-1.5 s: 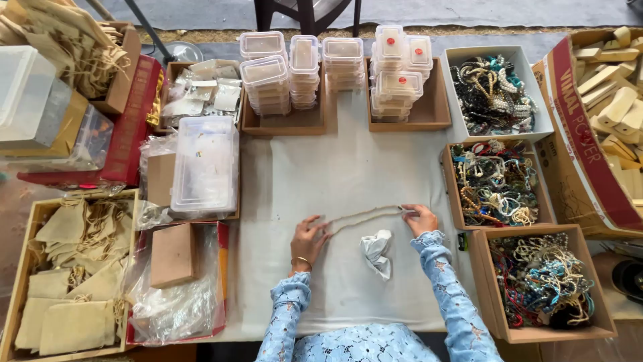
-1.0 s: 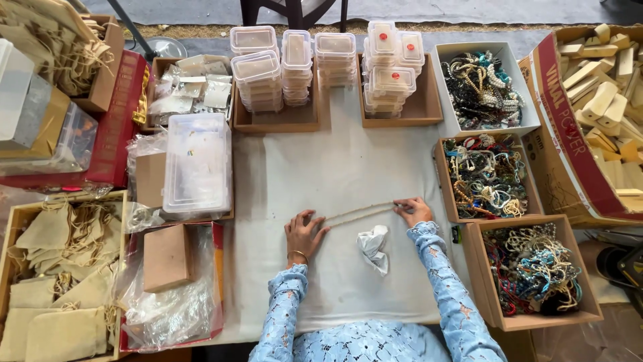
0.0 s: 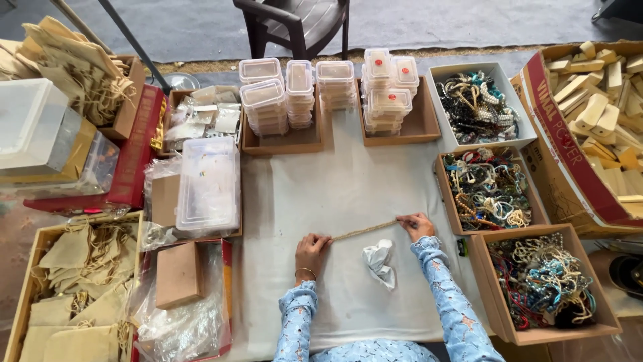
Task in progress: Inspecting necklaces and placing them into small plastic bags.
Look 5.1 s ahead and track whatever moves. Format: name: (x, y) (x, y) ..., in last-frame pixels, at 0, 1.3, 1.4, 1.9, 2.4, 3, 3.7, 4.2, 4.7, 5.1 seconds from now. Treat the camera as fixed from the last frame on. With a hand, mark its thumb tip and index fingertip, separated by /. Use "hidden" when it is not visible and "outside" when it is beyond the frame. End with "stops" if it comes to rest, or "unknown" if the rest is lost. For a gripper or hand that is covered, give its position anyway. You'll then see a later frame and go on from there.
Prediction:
white wiping cloth: (379, 261) (358, 276) (362, 274) (334, 242) (381, 224) (395, 224) (384, 218) (392, 216) (350, 227) (405, 235)
right hand: (400, 222)/(399, 215) (352, 278)/(360, 256) (359, 279)/(357, 258) (338, 252)/(333, 236) (385, 236)/(378, 219) (393, 236)/(385, 221) (389, 229)/(380, 216) (401, 231)/(388, 218) (373, 241)/(359, 227) (423, 231)/(414, 230)

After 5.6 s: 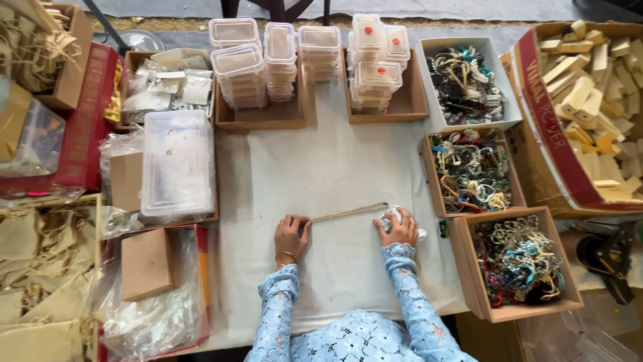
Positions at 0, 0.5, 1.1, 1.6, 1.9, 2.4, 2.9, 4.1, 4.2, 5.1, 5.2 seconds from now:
white wiping cloth: (396, 220) (330, 223) (368, 206) (387, 207) (390, 204) (388, 214) (393, 207) (362, 208) (384, 201) (334, 213) (337, 229)
right hand: (375, 221)/(387, 215) (328, 230)/(317, 217) (370, 214)/(370, 201) (395, 216)/(384, 201) (391, 202)/(390, 196) (387, 220)/(387, 208) (395, 214)/(389, 200) (365, 217)/(354, 204) (386, 212)/(375, 196) (345, 226)/(332, 210) (335, 234)/(319, 218)

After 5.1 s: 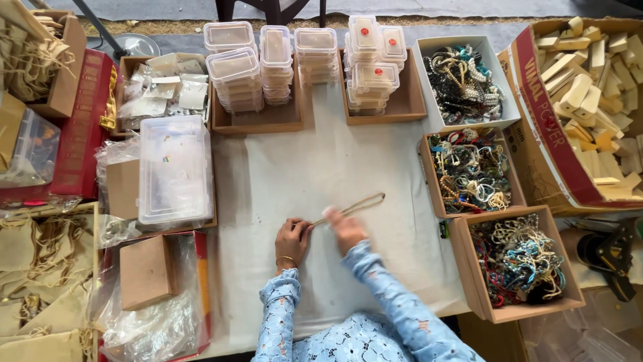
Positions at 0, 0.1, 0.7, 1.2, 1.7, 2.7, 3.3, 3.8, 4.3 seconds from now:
white wiping cloth: (331, 214) (334, 231) (374, 204) (382, 206) (333, 229) (385, 200) (382, 203) (346, 213) (328, 230)
right hand: (341, 227)/(328, 212) (332, 236)/(316, 220) (378, 213)/(369, 191) (386, 209)/(377, 197) (328, 235)/(314, 221) (386, 209)/(381, 198) (385, 213)/(377, 200) (354, 222)/(343, 209) (328, 236)/(315, 222)

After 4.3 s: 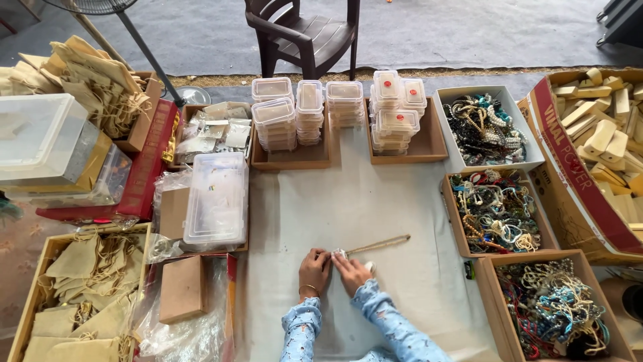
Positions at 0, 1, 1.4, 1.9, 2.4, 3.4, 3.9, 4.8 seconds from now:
white wiping cloth: (350, 259) (410, 237) (357, 249) (411, 242) (412, 247) (418, 237) (380, 242) (421, 230)
right hand: (350, 265)/(337, 250) (410, 246)/(403, 229) (364, 260)/(350, 247) (402, 239)/(406, 230) (411, 249)/(410, 243) (413, 236)/(419, 229) (389, 256)/(377, 239) (427, 239)/(421, 225)

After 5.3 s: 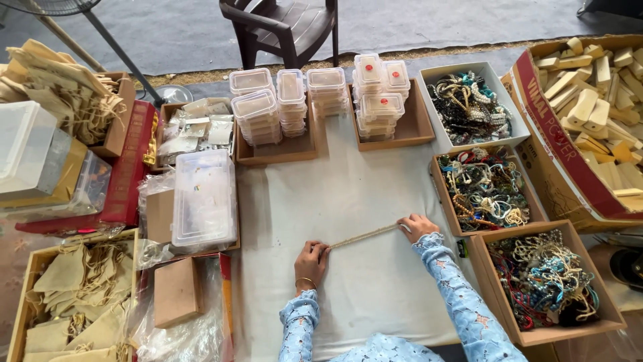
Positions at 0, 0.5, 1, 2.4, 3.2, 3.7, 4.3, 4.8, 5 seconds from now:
white wiping cloth: (406, 227) (338, 244) (401, 223) (392, 228) (350, 238) (393, 227) (396, 228) (392, 227) (338, 249)
right hand: (398, 226)/(399, 222) (346, 250)/(337, 235) (407, 229)/(398, 216) (397, 234)/(389, 220) (358, 246)/(348, 232) (400, 237)/(389, 221) (398, 235)/(397, 226) (391, 230)/(388, 217) (346, 255)/(337, 241)

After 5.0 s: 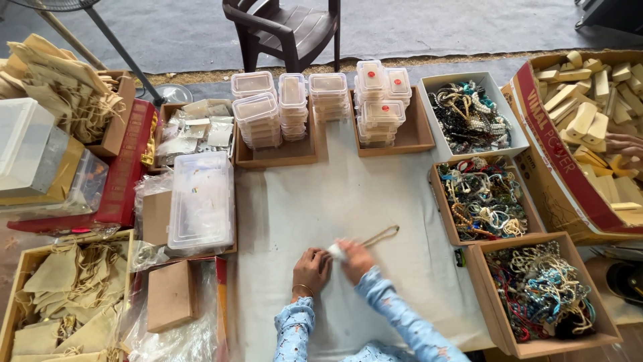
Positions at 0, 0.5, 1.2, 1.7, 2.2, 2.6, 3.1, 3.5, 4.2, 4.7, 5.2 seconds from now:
white wiping cloth: (338, 251) (397, 230) (394, 228) (375, 232) (349, 249) (392, 230) (402, 229) (346, 244) (347, 244) (363, 236) (405, 229)
right hand: (345, 257)/(337, 243) (400, 236)/(389, 225) (401, 238)/(390, 223) (382, 243)/(369, 227) (350, 261)/(340, 249) (389, 238)/(381, 224) (401, 240)/(389, 225) (339, 261)/(331, 253) (340, 263)/(332, 252) (359, 250)/(356, 234) (403, 244)/(395, 229)

